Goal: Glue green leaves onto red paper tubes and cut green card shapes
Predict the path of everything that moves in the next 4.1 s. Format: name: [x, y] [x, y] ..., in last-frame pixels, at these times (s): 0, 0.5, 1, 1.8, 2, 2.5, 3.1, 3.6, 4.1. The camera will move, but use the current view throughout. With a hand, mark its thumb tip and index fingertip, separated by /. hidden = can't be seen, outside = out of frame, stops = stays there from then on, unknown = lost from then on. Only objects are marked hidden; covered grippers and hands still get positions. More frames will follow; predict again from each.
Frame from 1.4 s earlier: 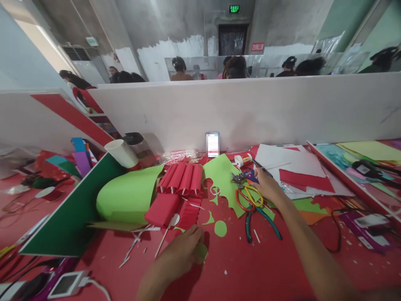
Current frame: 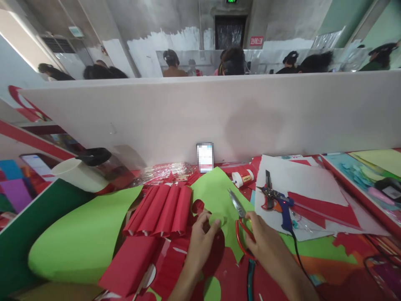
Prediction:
green card sheet with round cutouts: hidden [215, 200] [202, 278] outside outside outside outside outside outside
small green card circle: hidden [207, 209] [167, 250] [187, 281] [199, 262] [199, 259] hidden hidden hidden
red and yellow handled scissors: [242, 221] [264, 230] [258, 231] [269, 246] stops
right hand: [250, 233]/[242, 220] [268, 243]/[269, 229] [256, 238]/[253, 227] [212, 276]/[207, 239] [211, 276]/[205, 245] [214, 258]/[209, 244] [215, 252]/[208, 232] [216, 247]/[209, 229] [229, 224]/[224, 212]

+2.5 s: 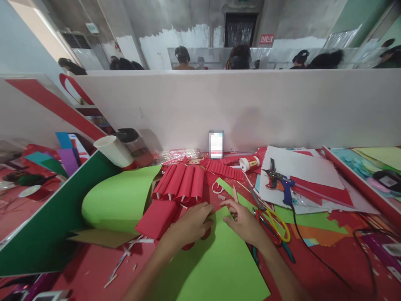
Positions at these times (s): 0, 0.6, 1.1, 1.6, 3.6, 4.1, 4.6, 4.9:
green card sheet with round cutouts: [210, 263] [207, 258] [199, 254] [190, 249] stops
pink pen: [236, 195] [236, 195] [236, 195] [235, 191] [231, 204] [230, 204] [231, 203] [239, 199]
left hand: [210, 222]/[211, 222] [202, 215]/[211, 215] [214, 241]/[220, 226] [226, 243]/[227, 227] [236, 246]/[239, 240] [228, 248]/[229, 246] [237, 240]/[230, 222] [238, 243]/[229, 222]
right hand: [224, 218]/[220, 209] [224, 216]/[218, 201] [225, 214]/[219, 201] [236, 199]/[231, 190] [223, 202]/[219, 208] [222, 203]/[219, 211] [222, 202]/[218, 206] [227, 199]/[228, 204]

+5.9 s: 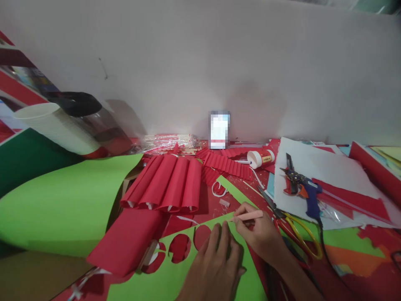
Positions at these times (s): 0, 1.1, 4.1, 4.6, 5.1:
right hand: [235, 220]/[237, 224] [238, 223]/[241, 227] [235, 232]/[238, 238] stops

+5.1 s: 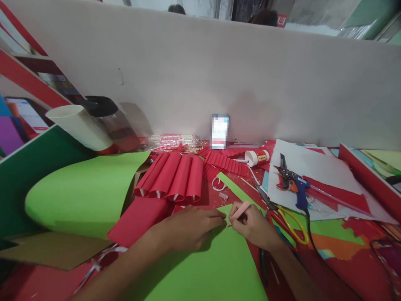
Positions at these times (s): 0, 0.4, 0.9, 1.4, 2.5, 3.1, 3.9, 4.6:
pink pen: [240, 211] [239, 212] [236, 217] [236, 218] [257, 211] [241, 220] [228, 209] [227, 209]
right hand: [231, 221]/[232, 226] [231, 223]/[231, 226] [228, 225]/[226, 230] [226, 228]/[222, 230] [240, 211]/[235, 214] [231, 215]/[227, 220] [223, 221]/[221, 223] [223, 220]/[219, 226]

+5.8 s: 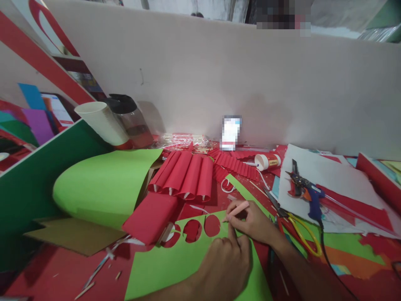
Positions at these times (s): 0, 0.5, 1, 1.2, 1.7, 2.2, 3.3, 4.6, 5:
small green card circle: [231, 222] [230, 222] [230, 219] [230, 220] [230, 219] [229, 218] [230, 216] [222, 216] hidden
pink pen: [237, 210] [239, 207] [240, 204] [241, 205] [242, 203] [243, 202] [246, 200] [245, 217] [255, 222]
left hand: [242, 254]/[239, 251] [241, 252]/[238, 251] [240, 251]/[238, 247] [239, 250]/[238, 247] [246, 252]/[240, 242] [246, 253]/[240, 237] [242, 248]/[238, 235] [219, 216]/[220, 218] [217, 209]/[220, 201]
right hand: [229, 217]/[226, 221] [229, 214]/[227, 218] [231, 210]/[229, 215] [232, 210]/[231, 215] [234, 208]/[233, 213] [235, 206]/[235, 212] [237, 206]/[240, 211] [242, 229]/[241, 222] [249, 237]/[250, 227]

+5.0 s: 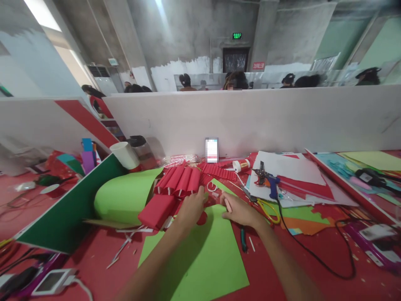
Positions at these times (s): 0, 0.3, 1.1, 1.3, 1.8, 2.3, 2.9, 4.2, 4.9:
green card sheet with round cutouts: [199, 255] [199, 255] [199, 255] [199, 255] [199, 255] [199, 255] [201, 252] [199, 214] [212, 181]
pink pen: [227, 203] [234, 192] [223, 200] [218, 202] [214, 205] [215, 207] [223, 197] hidden hidden
left hand: [201, 200]/[204, 196] [205, 198]/[215, 191] [210, 204]/[207, 201] [210, 206]/[208, 202] [211, 207]/[209, 203] [211, 207]/[211, 205] [210, 218]/[212, 208] [185, 176]/[181, 173] [184, 199]/[186, 189]
right hand: [224, 215]/[222, 207] [227, 194]/[224, 190] [225, 198]/[226, 201] [223, 200]/[223, 202] [216, 205]/[215, 205] [217, 206]/[215, 208] [226, 201]/[223, 199] [220, 213]/[215, 199] [217, 167]/[211, 162]

